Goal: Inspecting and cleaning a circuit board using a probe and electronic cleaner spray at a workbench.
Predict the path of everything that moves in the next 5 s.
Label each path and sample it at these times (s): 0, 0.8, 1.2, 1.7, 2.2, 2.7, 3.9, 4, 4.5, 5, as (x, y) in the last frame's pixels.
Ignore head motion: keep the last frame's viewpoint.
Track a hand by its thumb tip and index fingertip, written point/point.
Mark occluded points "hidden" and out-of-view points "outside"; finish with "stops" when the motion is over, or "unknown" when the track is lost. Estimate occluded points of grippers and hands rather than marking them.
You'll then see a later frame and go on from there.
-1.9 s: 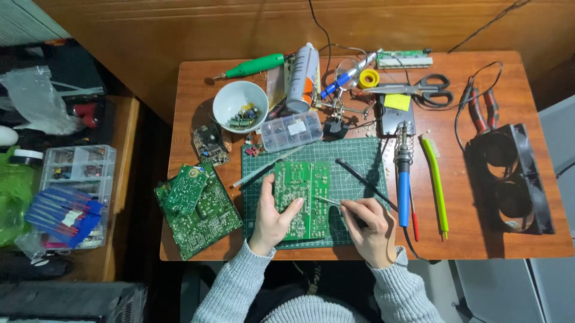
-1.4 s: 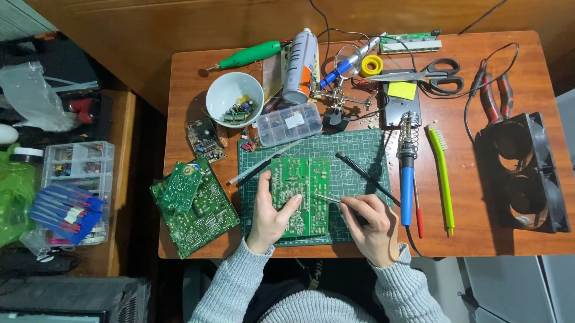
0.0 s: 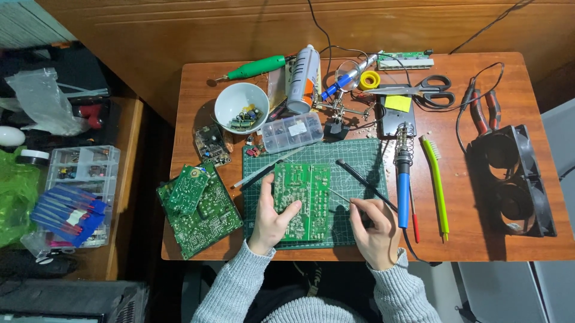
green circuit board with pale stripe: (302, 202) (303, 203) (301, 201) (302, 202) (299, 201) (299, 201) (303, 203) (301, 202) (298, 201) (290, 194)
left hand: (299, 201)/(273, 174) (299, 203)/(274, 175) (298, 201)/(270, 175) (298, 201)/(271, 176) (296, 199)/(267, 174) (295, 200)/(266, 176) (300, 202)/(278, 176) (297, 200)/(271, 175) (295, 200)/(265, 176) (285, 193)/(253, 177)

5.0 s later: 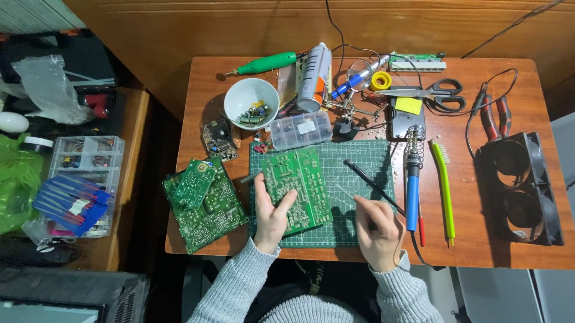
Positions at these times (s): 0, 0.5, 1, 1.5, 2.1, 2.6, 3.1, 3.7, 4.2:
thin metal probe: (348, 194) (329, 192) (330, 197) (339, 198) (329, 197) stops
left hand: (292, 191)/(259, 174) (295, 191)/(262, 175) (295, 191)/(265, 174) (290, 191)/(257, 176) (293, 195)/(254, 184) stops
right hand: (359, 206)/(356, 197) (344, 206)/(340, 196) (344, 210)/(341, 199) (351, 212)/(351, 196) (341, 210)/(338, 203) (341, 211)/(338, 203) (343, 212)/(340, 203) (341, 213)/(337, 204) (341, 212)/(336, 198)

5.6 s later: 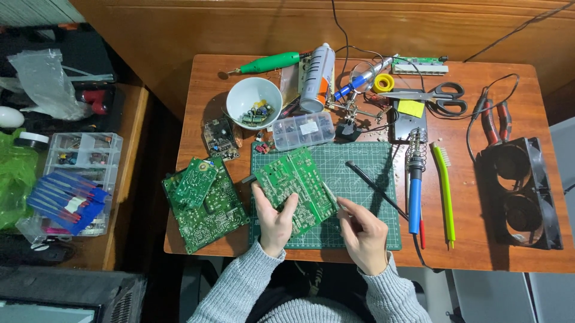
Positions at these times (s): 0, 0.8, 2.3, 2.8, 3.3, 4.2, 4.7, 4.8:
left hand: (293, 195)/(253, 185) (296, 194)/(260, 175) (298, 195)/(258, 182) (302, 195)/(275, 171) (302, 199)/(262, 182) stops

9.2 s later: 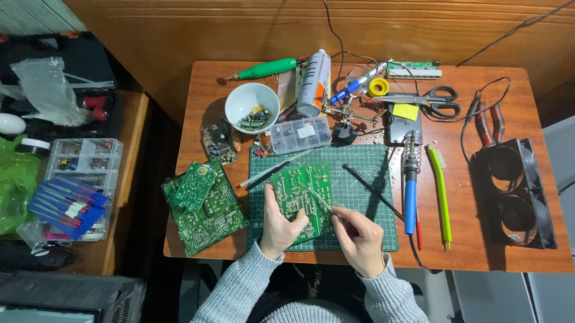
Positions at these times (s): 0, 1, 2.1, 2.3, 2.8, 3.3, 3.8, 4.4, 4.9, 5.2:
left hand: (303, 214)/(268, 185) (303, 214)/(267, 185) (305, 212)/(268, 186) (305, 212)/(268, 187) (304, 207)/(267, 185) (302, 211)/(266, 186) (302, 210)/(266, 183) (295, 198)/(274, 178) stops

